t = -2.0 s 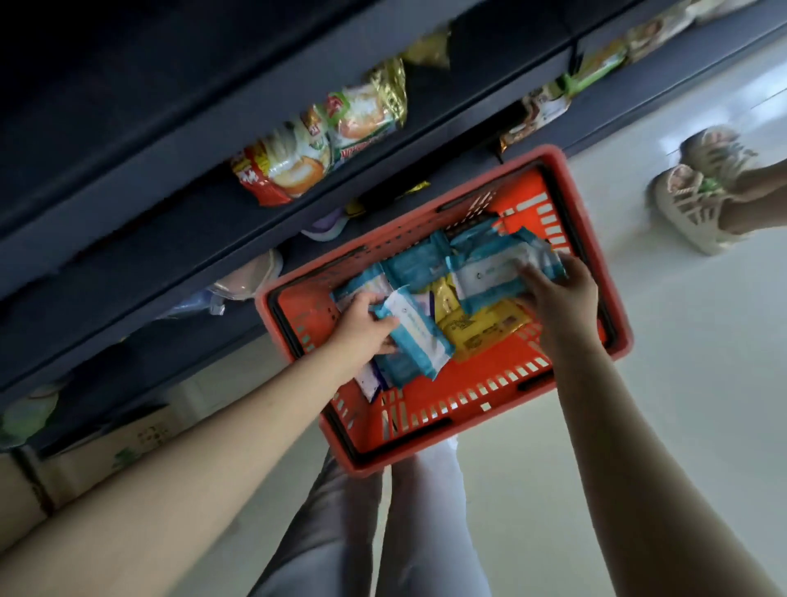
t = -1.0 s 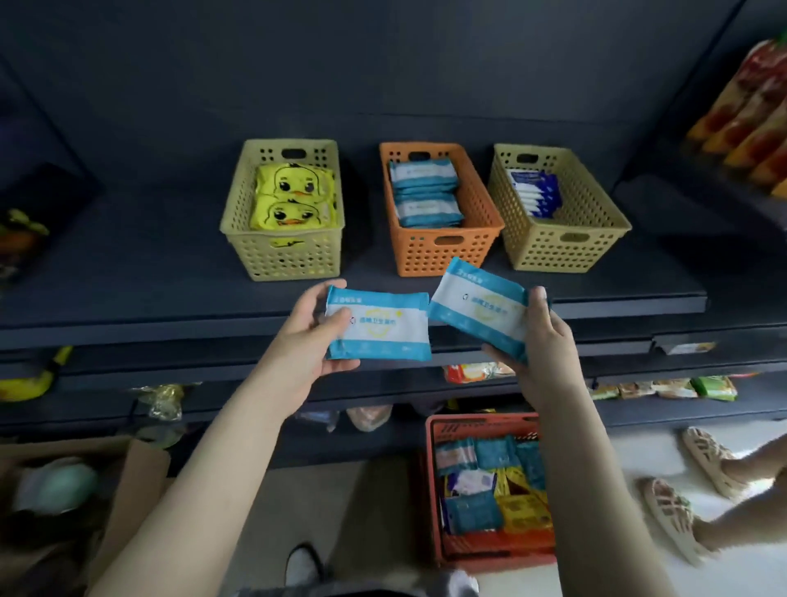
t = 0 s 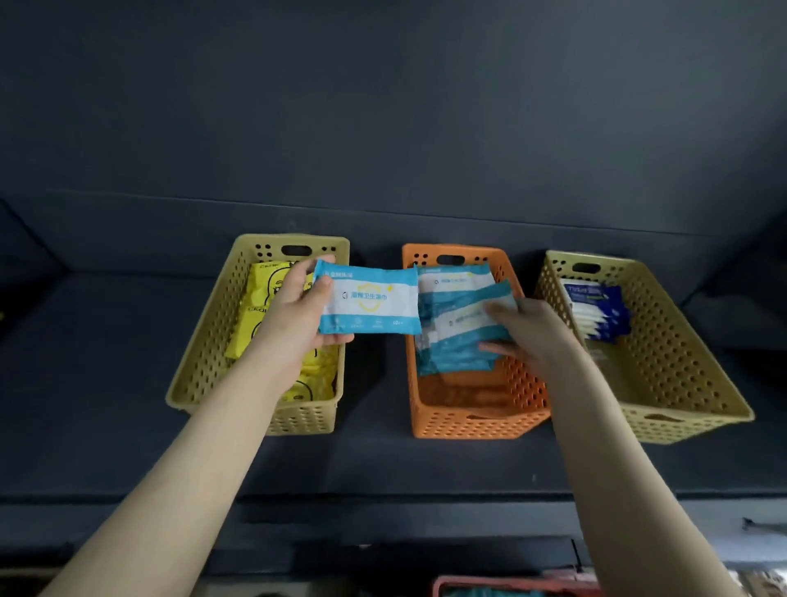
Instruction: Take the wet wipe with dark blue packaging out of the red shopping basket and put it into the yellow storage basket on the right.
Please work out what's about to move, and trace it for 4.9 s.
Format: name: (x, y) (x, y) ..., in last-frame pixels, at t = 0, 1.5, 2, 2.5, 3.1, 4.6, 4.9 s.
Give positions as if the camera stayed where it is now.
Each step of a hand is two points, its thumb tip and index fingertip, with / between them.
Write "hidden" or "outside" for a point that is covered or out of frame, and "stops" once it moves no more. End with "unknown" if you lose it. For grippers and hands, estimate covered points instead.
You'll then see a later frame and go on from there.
teal wet wipe pack: (368, 299) (455, 326) (455, 319) (465, 322) stops
left hand: (327, 274)/(335, 255) (412, 299)/(413, 262) (410, 301)/(410, 264) (386, 303)/(401, 268) outside outside/(448, 587) outside
right hand: (486, 305)/(482, 305) (483, 309)/(495, 290) (456, 321)/(469, 296) (477, 327)/(492, 280) outside (555, 587)/outside outside

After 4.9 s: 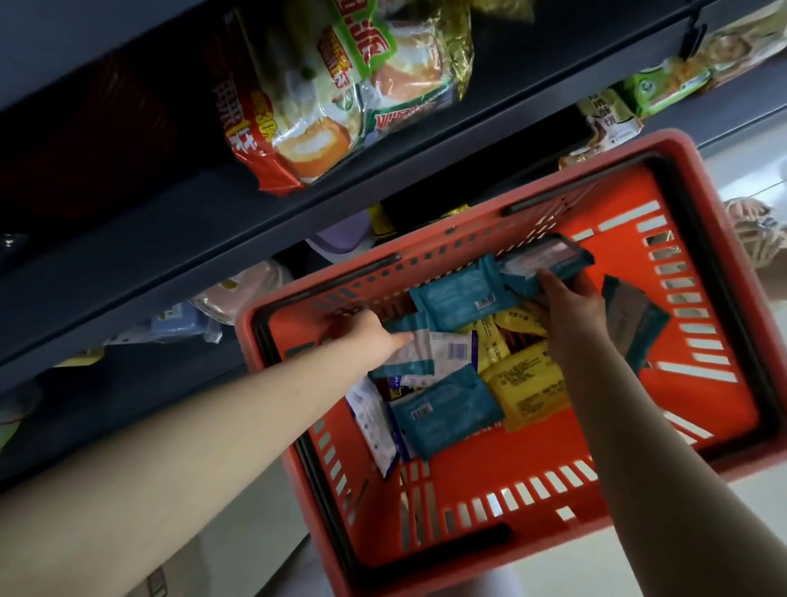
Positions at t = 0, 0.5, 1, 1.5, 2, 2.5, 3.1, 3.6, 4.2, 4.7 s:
teal wet wipe pack: (403, 347) (414, 344) (471, 317) hidden hidden hidden hidden hidden hidden hidden
teal wet wipe pack: (544, 262) (565, 285) hidden hidden hidden hidden hidden hidden hidden hidden
left hand: (412, 329)/(382, 334) (422, 329)/(386, 322) (469, 318)/(442, 298) unknown
right hand: (540, 271)/(542, 265) (579, 281)/(561, 278) (734, 294)/(673, 267) unknown

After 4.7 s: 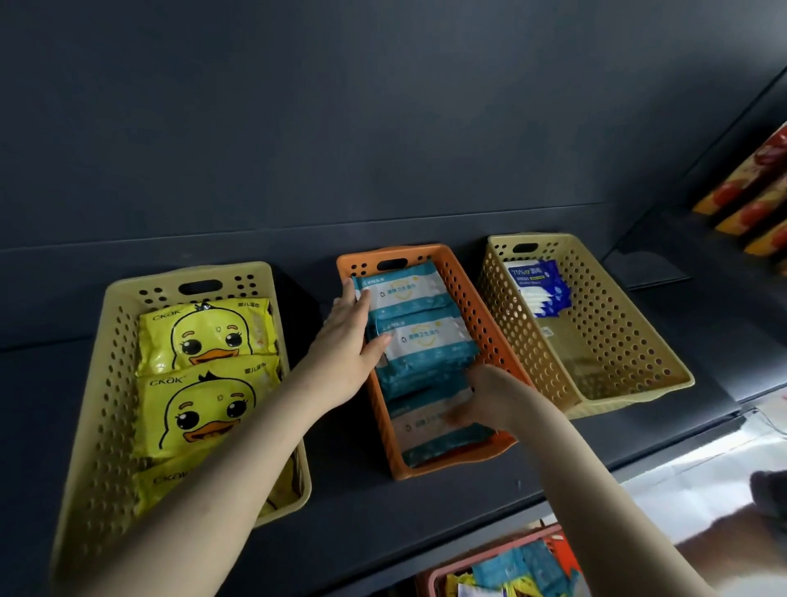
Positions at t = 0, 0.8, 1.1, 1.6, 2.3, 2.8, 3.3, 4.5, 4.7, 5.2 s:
teal wet wipe pack: (434, 418) (445, 438) stops
teal wet wipe pack: (496, 556) (496, 556) (496, 556) (496, 556) (496, 556) (491, 558) (483, 554) (626, 559) (607, 536) (397, 444)
teal wet wipe pack: (545, 571) (545, 571) (545, 571) (545, 571) (545, 571) (544, 568) (526, 576) outside outside (681, 592)
left hand: (391, 333)/(367, 278) (389, 319)/(371, 273) (394, 325)/(383, 270) outside/(455, 568) outside (507, 583)/(495, 548) (498, 583)/(482, 559) outside outside (413, 550)/(415, 527)
right hand: (445, 420)/(456, 394) (467, 358)/(462, 320) (512, 337)/(525, 279) outside outside (557, 576)/(556, 560) (535, 589)/(539, 572) outside outside (656, 558)/(603, 532)

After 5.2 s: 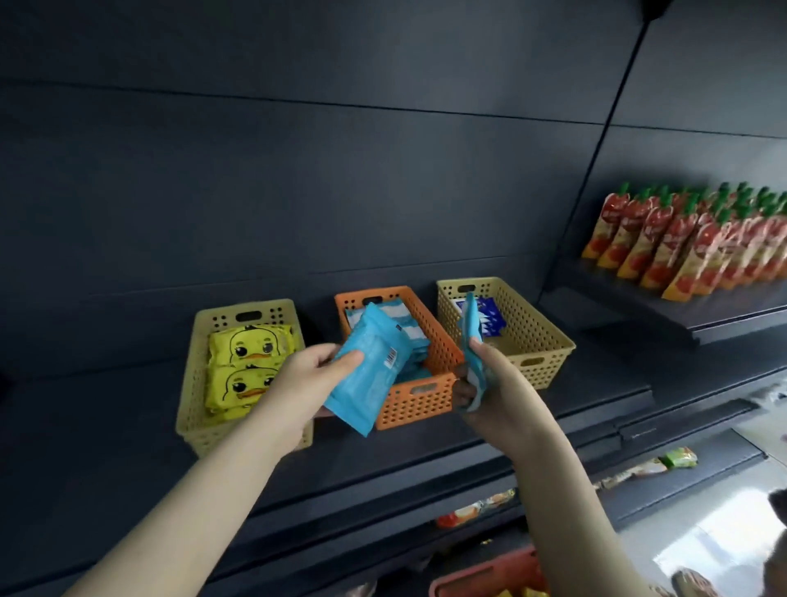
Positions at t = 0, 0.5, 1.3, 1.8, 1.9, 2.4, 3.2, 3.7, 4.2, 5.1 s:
teal wet wipe pack: (368, 368) (336, 339) (340, 313) (345, 316) (346, 316) (348, 309) (401, 307) (398, 363) (404, 379) (406, 373)
teal wet wipe pack: (473, 351) (435, 330) (412, 349) (404, 379) (405, 379) (402, 376) (402, 376) hidden hidden hidden
left hand: (360, 350)/(363, 351) (331, 322)/(333, 326) (332, 300)/(332, 303) (338, 303)/(338, 306) (339, 304)/(338, 306) (333, 289)/(336, 301) (366, 309)/(358, 288) (368, 341)/(357, 302) (368, 342)/(359, 302) (335, 332)/(327, 303)
right hand: (465, 343)/(450, 347) (442, 308)/(414, 314) (408, 343)/(399, 338) (400, 378)/(397, 368) (405, 378)/(399, 365) (399, 367)/(399, 359) (410, 309)/(415, 303) (403, 365)/(402, 353) (412, 380)/(420, 368) (400, 313)/(401, 284)

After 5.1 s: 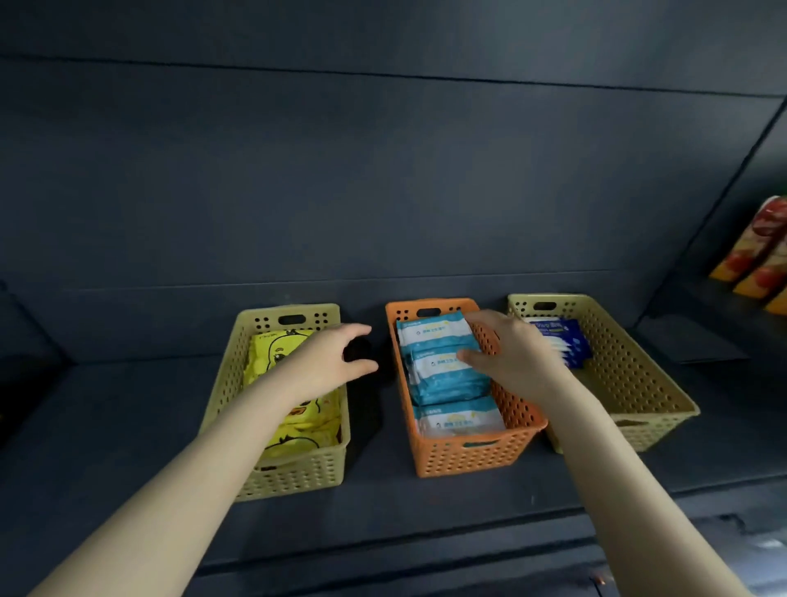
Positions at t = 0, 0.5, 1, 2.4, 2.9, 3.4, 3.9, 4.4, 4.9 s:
teal wet wipe pack: hidden outside outside outside outside outside outside outside (381, 443)
teal wet wipe pack: hidden hidden outside outside outside outside outside (530, 568) (512, 413)
left hand: (377, 362)/(373, 323) outside/(365, 589) outside outside outside outside outside (431, 557)/(442, 528) (366, 397)/(371, 387)
right hand: (460, 348)/(465, 309) outside outside outside outside outside outside (517, 538)/(474, 514) (516, 396)/(508, 380)

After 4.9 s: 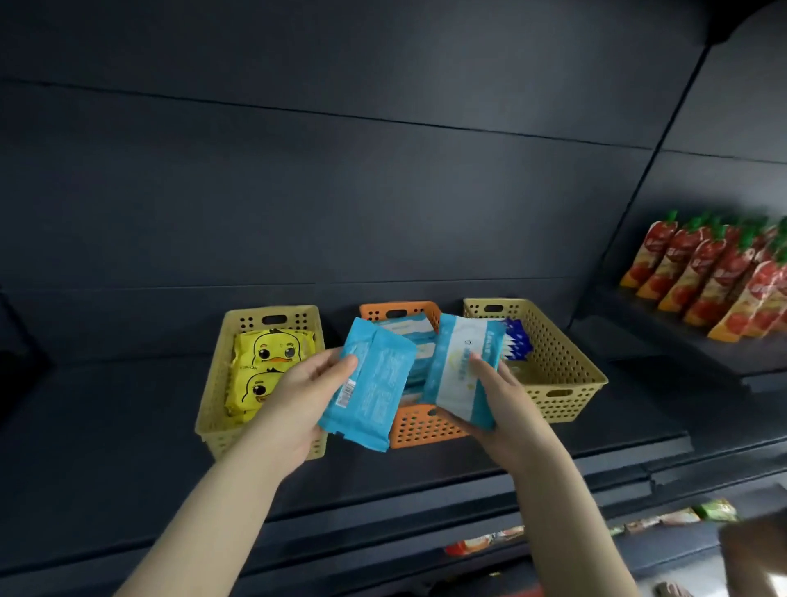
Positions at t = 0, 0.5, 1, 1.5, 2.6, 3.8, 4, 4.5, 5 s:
teal wet wipe pack: (369, 383) (368, 321) (364, 315) (363, 317) (418, 337) (418, 318) (429, 311) (410, 339) (411, 344)
teal wet wipe pack: (465, 368) (443, 356) (423, 389) stops
left hand: (356, 354)/(359, 348) (365, 327)/(351, 311) (353, 320)/(349, 315) (348, 318)/(353, 316) (385, 333)/(367, 304) (374, 315)/(370, 307) (368, 306)/(376, 306) (367, 311)/(377, 309) (374, 338)/(363, 313)
right hand: (467, 355)/(461, 346) (444, 349)/(439, 338) (422, 386)/(414, 379) (425, 386)/(418, 373) (436, 335)/(442, 330) (426, 316)/(432, 310) (426, 303)/(418, 298) (423, 346)/(408, 328) (413, 349)/(406, 331)

